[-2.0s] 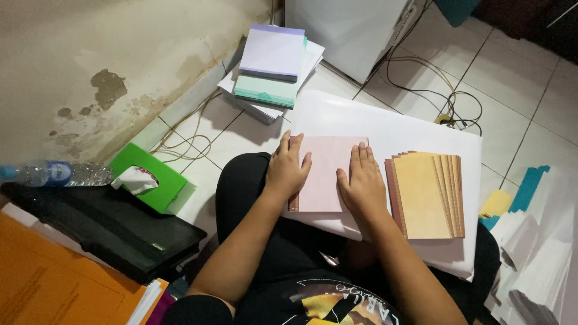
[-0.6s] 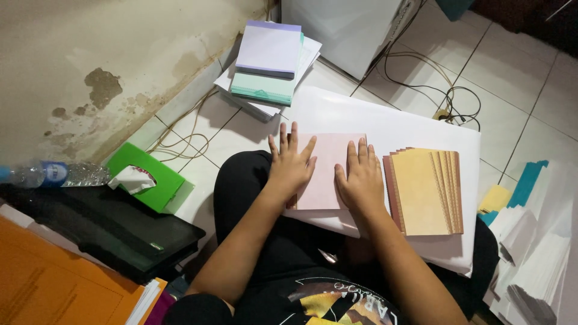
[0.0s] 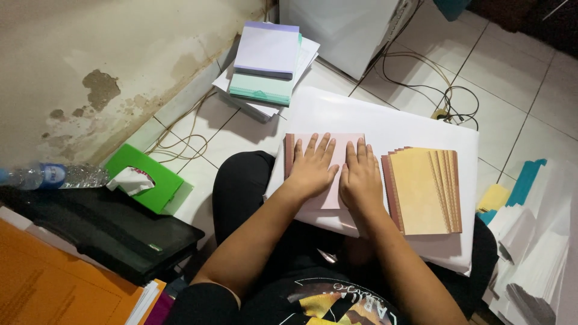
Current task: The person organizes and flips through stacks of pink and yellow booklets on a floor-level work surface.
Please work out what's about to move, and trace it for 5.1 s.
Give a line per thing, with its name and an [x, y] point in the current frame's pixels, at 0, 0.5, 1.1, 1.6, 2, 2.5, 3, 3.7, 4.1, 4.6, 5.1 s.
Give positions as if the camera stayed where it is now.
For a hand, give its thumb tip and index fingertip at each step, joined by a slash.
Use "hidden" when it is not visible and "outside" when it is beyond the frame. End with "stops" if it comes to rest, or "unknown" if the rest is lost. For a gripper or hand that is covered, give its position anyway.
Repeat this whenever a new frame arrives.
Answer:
left hand: [338, 166]/[333, 143] [326, 168]/[317, 145] [322, 170]/[317, 147] [322, 172]/[316, 148] [324, 172]/[317, 148] [336, 179]/[331, 153] [339, 169]/[332, 143] [336, 157]/[333, 137] [337, 194]/[335, 169] stops
right hand: [345, 167]/[349, 144] [339, 167]/[347, 146] [326, 158]/[328, 136] [338, 175]/[350, 152] [339, 175]/[351, 152] [340, 174]/[352, 152] [342, 175]/[351, 152] [342, 175]/[352, 153] [346, 175]/[351, 152] [347, 175]/[363, 157] [393, 211]/[431, 191]

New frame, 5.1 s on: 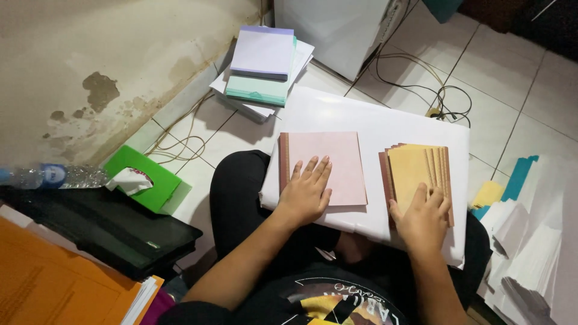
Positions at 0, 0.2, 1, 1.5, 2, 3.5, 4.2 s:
yellow and pink folded card: [411, 186] [407, 189] [344, 159] [320, 172] stops
left hand: [330, 191]/[330, 166] [327, 192]/[328, 167] [283, 169]/[285, 147] [299, 176]/[291, 156] [303, 169]/[294, 148] [327, 159]/[329, 137] [327, 147]/[321, 132]
right hand: [388, 205]/[425, 185] [433, 194]/[433, 204] [367, 170]/[369, 161] [328, 202]/[355, 164] [323, 224]/[343, 173] [343, 168]/[349, 146] [325, 208]/[328, 173]

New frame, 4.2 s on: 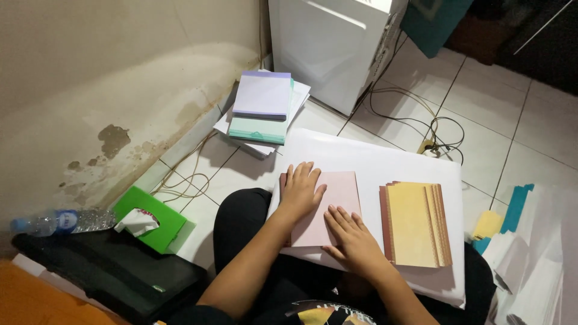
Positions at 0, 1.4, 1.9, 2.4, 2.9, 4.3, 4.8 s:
yellow and pink folded card: [410, 225] [410, 225] [410, 223] [403, 224] [336, 207] [320, 209] [320, 209]
left hand: [325, 186]/[319, 172] [317, 198]/[324, 181] [327, 195]/[324, 180] [322, 199]/[322, 185] [279, 202]/[281, 183] [305, 254]/[301, 208] [312, 189]/[310, 177]
right hand: [324, 247]/[326, 213] [335, 218]/[343, 196] [385, 236]/[418, 213] [426, 223]/[428, 223] [369, 212]/[364, 207] [332, 251]/[342, 212] [332, 250]/[342, 216]

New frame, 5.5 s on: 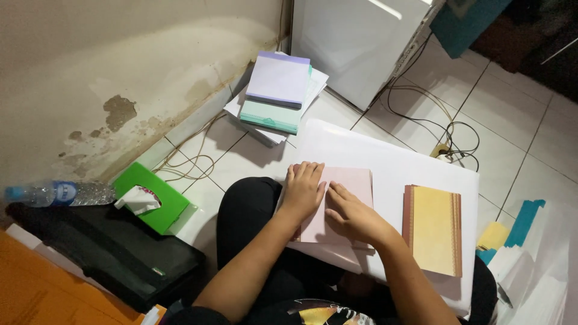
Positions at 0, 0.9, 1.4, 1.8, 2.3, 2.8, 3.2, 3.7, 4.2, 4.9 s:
yellow and pink folded card: [433, 230] [433, 230] [433, 230] [433, 230] [433, 230] [433, 230] [433, 230] [433, 230] [431, 227] [399, 194]
left hand: [325, 183]/[325, 166] [314, 176]/[314, 162] [318, 202]/[308, 178] [323, 202]/[321, 180] [328, 203]/[320, 179] [343, 193]/[343, 172] [342, 208]/[338, 183] [341, 208]/[339, 182] [341, 208]/[339, 182] [327, 195]/[332, 175]
right hand: [326, 213]/[327, 187] [322, 246]/[321, 220] [343, 226]/[362, 201] [332, 205]/[327, 179] [344, 206]/[349, 185] [348, 210]/[356, 189] [348, 211]/[356, 188] [417, 232]/[451, 212] [405, 231]/[445, 219] [443, 215]/[431, 223]

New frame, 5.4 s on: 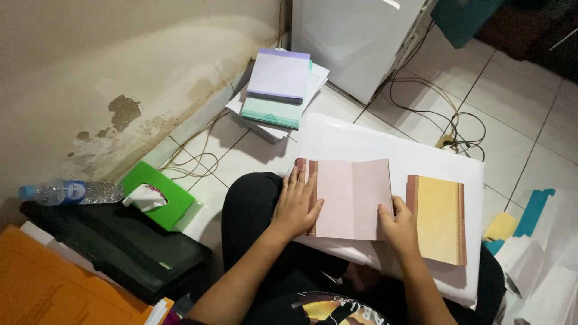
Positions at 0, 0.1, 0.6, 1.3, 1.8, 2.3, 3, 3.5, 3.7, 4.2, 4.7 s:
stack of pink sheets: [305, 194] [305, 194] [305, 194] [305, 194] [305, 194] [305, 194] [305, 194] [305, 194] [305, 194] [305, 194] [323, 197]
yellow and pink folded card: [350, 199] [349, 199] [345, 199] [335, 198] [333, 197] [333, 198] [333, 198] [333, 198] [333, 198] [333, 198] [323, 197]
left hand: [323, 200]/[315, 173] [322, 201]/[314, 173] [316, 196]/[307, 171] [313, 187]/[308, 168] [316, 172]/[312, 156] [317, 173]/[315, 160] [316, 174]/[316, 161] [318, 175]/[316, 161] [318, 175]/[316, 161] [310, 191]/[299, 168] [295, 183]/[281, 163]
right hand: [380, 205]/[383, 196] [377, 208]/[386, 195] [369, 211]/[387, 190] [338, 245]/[361, 197] [336, 238]/[359, 197] [329, 240]/[340, 202] [325, 231]/[329, 200] [327, 186]/[332, 164] [328, 187]/[332, 164] [345, 213]/[368, 189] [339, 217]/[364, 189]

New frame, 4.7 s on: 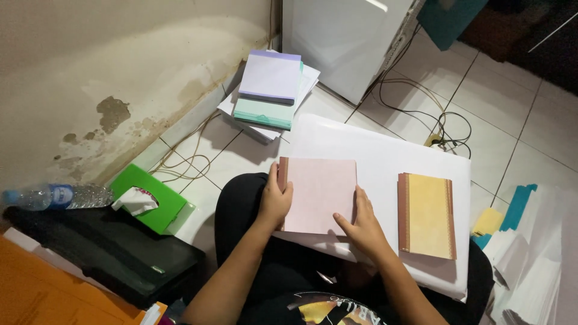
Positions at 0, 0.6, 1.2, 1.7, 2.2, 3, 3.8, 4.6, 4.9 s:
stack of pink sheets: [317, 196] [325, 196] [353, 190] [345, 196] [339, 197] stops
yellow and pink folded card: [317, 196] [325, 196] [353, 190] [345, 196] [339, 197] [339, 197] [339, 197] hidden hidden
yellow and pink folded card: [427, 216] [427, 216] [427, 216] [427, 216] [427, 216] [427, 216] [428, 214] [343, 194] [342, 194]
left hand: [290, 183]/[275, 163] [297, 185]/[296, 173] [317, 189]/[316, 180] [315, 186]/[303, 171] [340, 196]/[335, 174] [349, 194]/[333, 170] [313, 183]/[321, 177] [319, 201]/[306, 172] [318, 202]/[305, 171]
right hand: [333, 215]/[358, 187] [349, 204]/[372, 182] [373, 204]/[373, 191] [359, 197]/[368, 190] [344, 204]/[348, 186] [356, 211]/[354, 189] [467, 224]/[463, 239] [372, 211]/[372, 206] [369, 212]/[370, 205]

